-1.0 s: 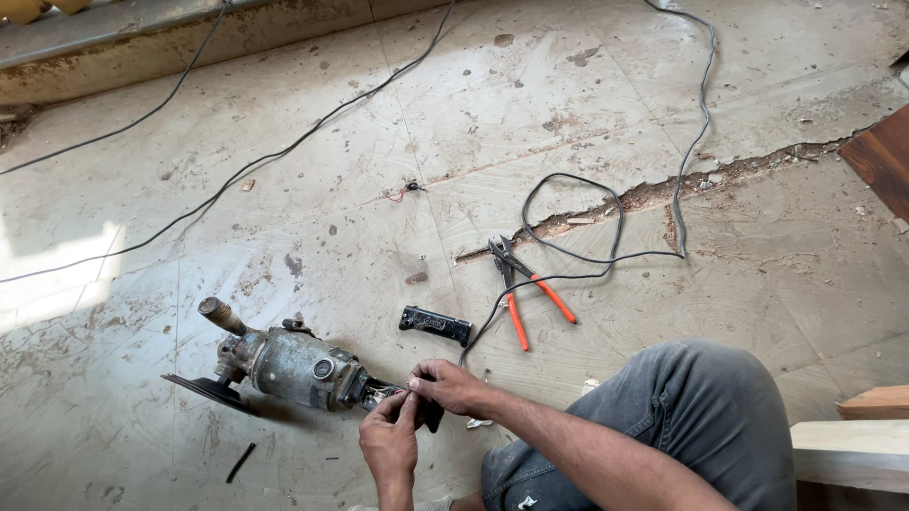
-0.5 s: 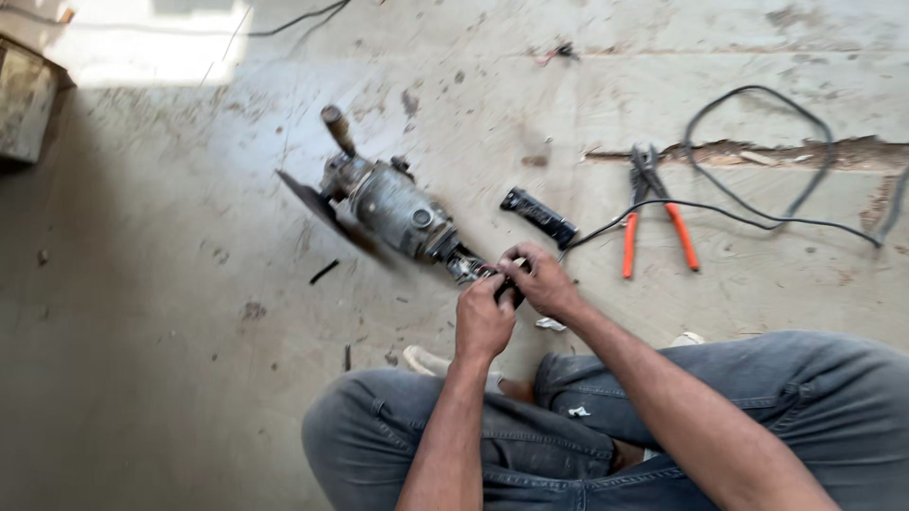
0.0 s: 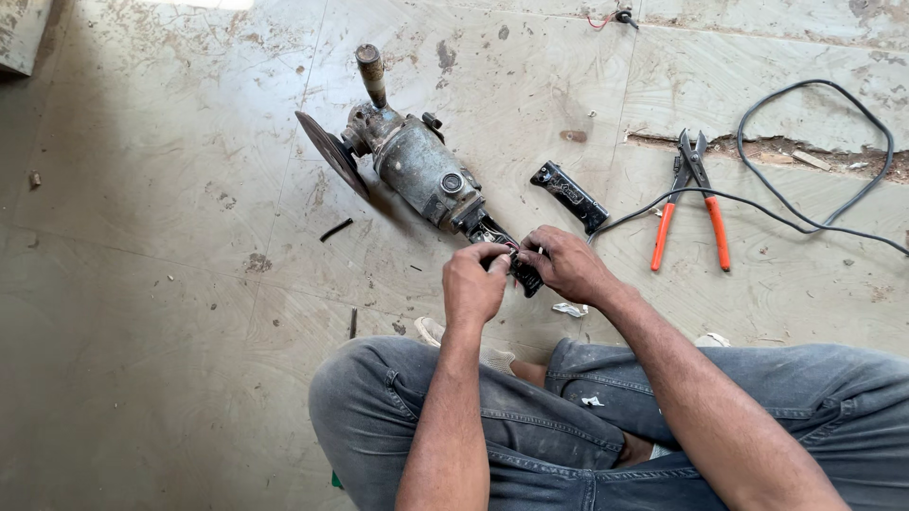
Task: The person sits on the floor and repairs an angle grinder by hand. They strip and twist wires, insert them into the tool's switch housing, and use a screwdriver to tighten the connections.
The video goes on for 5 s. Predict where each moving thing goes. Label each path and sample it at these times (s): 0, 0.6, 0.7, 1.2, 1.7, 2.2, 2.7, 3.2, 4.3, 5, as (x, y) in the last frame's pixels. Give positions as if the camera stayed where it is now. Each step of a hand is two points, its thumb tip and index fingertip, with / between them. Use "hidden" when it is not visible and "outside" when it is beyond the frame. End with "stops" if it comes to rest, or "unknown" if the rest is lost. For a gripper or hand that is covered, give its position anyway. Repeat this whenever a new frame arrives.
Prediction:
left hand: (504, 255)/(505, 246) (508, 260)/(504, 256) (505, 261)/(501, 256) (494, 266)/(492, 261) (489, 272)/(488, 265) (478, 272)/(477, 262) (477, 270)/(478, 261) (485, 273)/(482, 263) (384, 422)/(366, 411) (358, 367)/(345, 354)
right hand: (522, 257)/(526, 252) (524, 282)/(515, 263) (523, 279)/(515, 261) (510, 275)/(513, 252) (508, 280)/(504, 258) (504, 280)/(488, 260) (501, 277)/(486, 254) (496, 274)/(493, 268) (542, 254)/(543, 244) (504, 270)/(504, 263)

